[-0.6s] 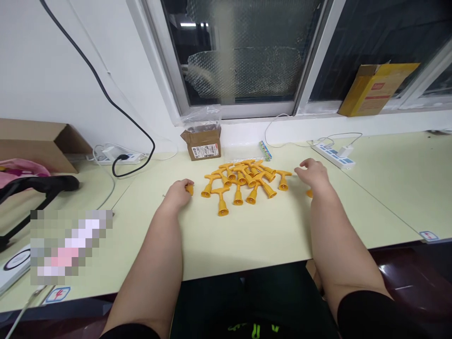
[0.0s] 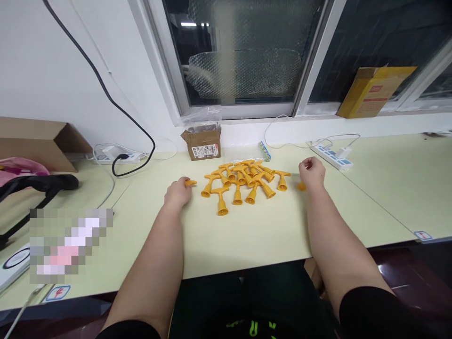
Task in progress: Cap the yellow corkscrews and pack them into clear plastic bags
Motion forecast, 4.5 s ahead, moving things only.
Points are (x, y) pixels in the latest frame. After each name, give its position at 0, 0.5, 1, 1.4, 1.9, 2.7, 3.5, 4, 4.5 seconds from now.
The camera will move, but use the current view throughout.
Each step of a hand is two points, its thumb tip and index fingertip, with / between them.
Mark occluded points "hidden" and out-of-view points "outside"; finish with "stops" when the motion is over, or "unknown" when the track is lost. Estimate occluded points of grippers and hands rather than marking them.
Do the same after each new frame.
yellow T-handle corkscrew: (188, 184) (192, 172) (204, 178) (222, 180) (228, 185) (232, 193) (234, 193) (226, 186) (205, 173)
yellow corkscrew cap: (302, 186) (299, 182) (287, 161) (253, 180) (246, 184) (248, 193) (247, 193) (242, 187) (209, 183)
left hand: (191, 187)/(189, 181) (190, 172)/(191, 172) (204, 175)/(204, 177) (223, 177)/(220, 174) (234, 182)/(227, 182) (244, 199)/(227, 193) (244, 198)/(229, 196) (236, 189)/(220, 185) (206, 170)/(200, 171)
right hand: (303, 166)/(303, 164) (294, 182)/(298, 177) (285, 162)/(292, 158) (250, 184)/(245, 177) (242, 190)/(242, 183) (239, 185)/(244, 196) (239, 185)/(244, 193) (241, 183)/(244, 188) (245, 182)/(245, 184)

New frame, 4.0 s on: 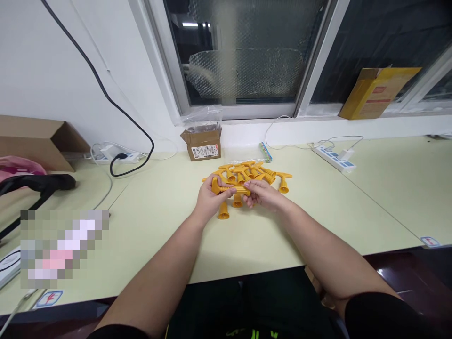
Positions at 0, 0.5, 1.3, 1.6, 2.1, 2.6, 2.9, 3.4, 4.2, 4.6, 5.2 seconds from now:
yellow T-handle corkscrew: (226, 188) (204, 174) (196, 191) (199, 191) (200, 183) hidden hidden hidden (198, 184) stops
yellow corkscrew cap: (242, 190) (209, 185) (196, 201) (200, 199) hidden hidden hidden hidden hidden hidden hidden
clear plastic bag with colorful header: hidden hidden hidden hidden hidden hidden (249, 157) (252, 156) (249, 179) (248, 176) (252, 182)
left hand: (236, 191)/(220, 186) (206, 171)/(200, 172) (197, 193)/(197, 189) (202, 190)/(202, 186) (208, 186)/(207, 182) (210, 188)/(210, 186) (211, 188)/(211, 187) (210, 188)/(210, 186) (224, 192)/(226, 187) (215, 187)/(219, 178) (227, 186)/(221, 173)
right hand: (242, 184)/(245, 190) (246, 184)/(246, 186) (256, 178)/(258, 178) (259, 175)/(261, 176) (285, 165)/(287, 165) (272, 165)/(272, 160) (267, 161)/(266, 159) (271, 155)/(271, 153) (273, 174)/(273, 170) (274, 171)/(277, 168) (279, 166)/(278, 161)

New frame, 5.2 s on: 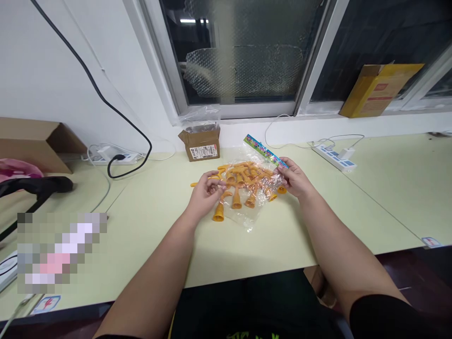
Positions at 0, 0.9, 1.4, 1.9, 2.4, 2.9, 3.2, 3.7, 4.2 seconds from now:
clear plastic bag with colorful header: (251, 184) (212, 175) (221, 177) (238, 177) (252, 189) (253, 190) (251, 192) (239, 179) (236, 181)
left hand: (226, 188)/(220, 174) (198, 170)/(194, 176) (222, 179)/(216, 179) (245, 204)/(239, 178) (259, 224)/(263, 197) (232, 184)/(233, 178) (225, 177)/(234, 178) (210, 173)/(217, 169) (229, 182)/(233, 178)
right hand: (278, 167)/(278, 162) (260, 177)/(258, 177) (248, 190)/(243, 183) (258, 177)/(240, 171) (266, 170)/(244, 165) (273, 167)/(242, 166) (263, 168)/(233, 176) (277, 161)/(257, 157) (263, 171)/(248, 169)

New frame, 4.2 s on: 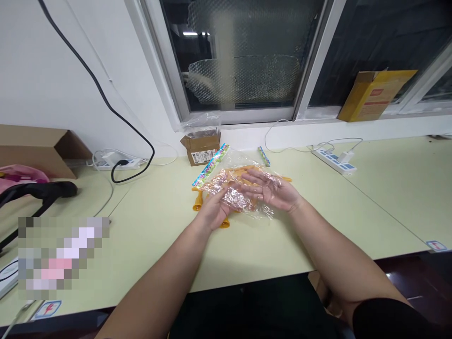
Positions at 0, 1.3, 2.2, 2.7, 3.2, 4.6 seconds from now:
yellow T-handle corkscrew: (284, 180) (280, 164) (232, 186) (228, 185) (226, 183) (231, 187)
clear plastic bag with colorful header: (237, 185) (213, 180) (224, 181) (229, 181) (229, 183) (236, 181)
left hand: (230, 185)/(234, 181) (205, 178)/(205, 175) (214, 179)/(214, 174) (234, 189)/(232, 183) unknown
right hand: (263, 174)/(249, 172) (285, 165)/(290, 164) (250, 194)/(246, 186) (239, 194)/(233, 191) (242, 194)/(236, 182) (240, 202)/(236, 187)

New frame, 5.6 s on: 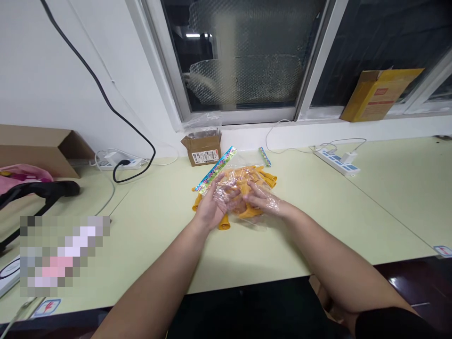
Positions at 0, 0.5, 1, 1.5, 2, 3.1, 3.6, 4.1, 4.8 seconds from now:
yellow T-handle corkscrew: (246, 200) (236, 199) (239, 196) (234, 203) (241, 198) (226, 193) (223, 184) (227, 184) (202, 177)
clear plastic bag with colorful header: (239, 188) (238, 188) (232, 186) (231, 189) (229, 186) (224, 175) (229, 176) (234, 178) (217, 171)
left hand: (218, 180)/(224, 174) (221, 181)/(226, 173) (214, 178)/(216, 172) (217, 181)/(216, 176) (206, 179)/(206, 178) (230, 186)/(224, 179) (238, 192)/(230, 180) (242, 195)/(238, 182) (222, 183)/(213, 180)
right hand: (243, 197)/(239, 182) (244, 206)/(235, 198) (250, 194)/(245, 193) (242, 205)/(234, 201) (248, 194)/(243, 196) (235, 201)/(233, 191) (237, 196)/(241, 188) unknown

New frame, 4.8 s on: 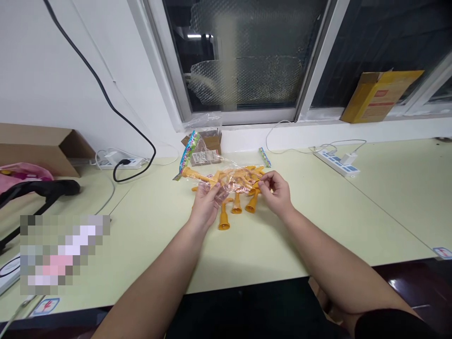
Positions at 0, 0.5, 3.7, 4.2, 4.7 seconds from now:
yellow T-handle corkscrew: (203, 177) (201, 182) (217, 171) (224, 183) (225, 181)
clear plastic bag with colorful header: (218, 171) (211, 172) (206, 166) (221, 169) (223, 172)
left hand: (222, 183)/(214, 180) (225, 183)/(227, 183) (216, 185)/(210, 186) (225, 191)/(220, 181) (209, 178)/(215, 178)
right hand: (258, 182)/(261, 184) (239, 198)/(240, 193) unknown

